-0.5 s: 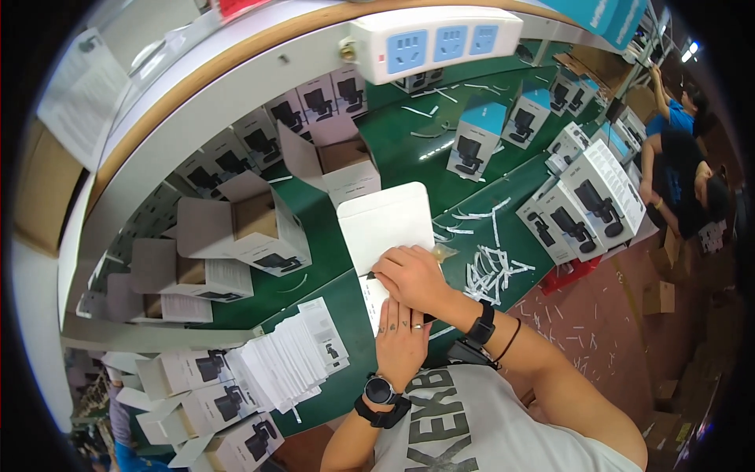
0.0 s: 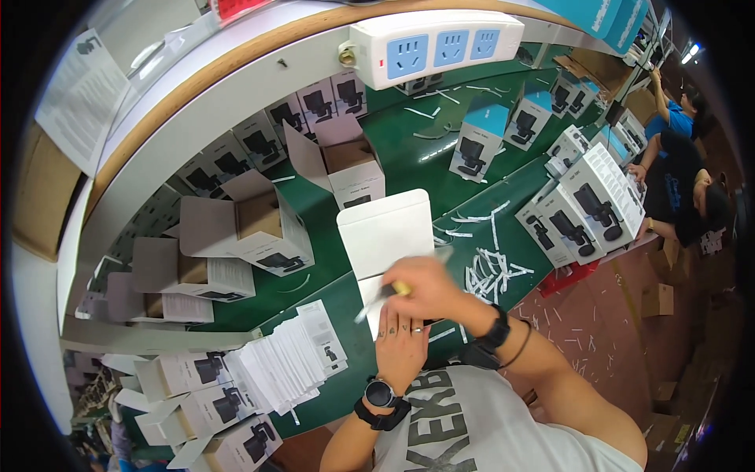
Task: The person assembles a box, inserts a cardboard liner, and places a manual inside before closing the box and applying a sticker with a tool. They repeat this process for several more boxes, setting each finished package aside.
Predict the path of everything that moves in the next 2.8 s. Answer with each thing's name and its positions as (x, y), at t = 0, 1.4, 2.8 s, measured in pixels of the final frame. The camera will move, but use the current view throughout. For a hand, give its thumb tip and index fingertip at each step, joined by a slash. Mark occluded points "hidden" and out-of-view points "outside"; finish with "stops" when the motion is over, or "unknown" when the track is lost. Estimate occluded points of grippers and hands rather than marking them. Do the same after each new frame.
white product box with blue lid: (387, 260) (398, 302) (418, 300)
small yellow-handled tool: (396, 288) (450, 331) (467, 312)
left hand: (427, 330)/(417, 304) (401, 345)/(393, 315) (409, 340)/(415, 289)
right hand: (393, 298)/(392, 281) (443, 328)/(437, 308) (457, 314)/(454, 305)

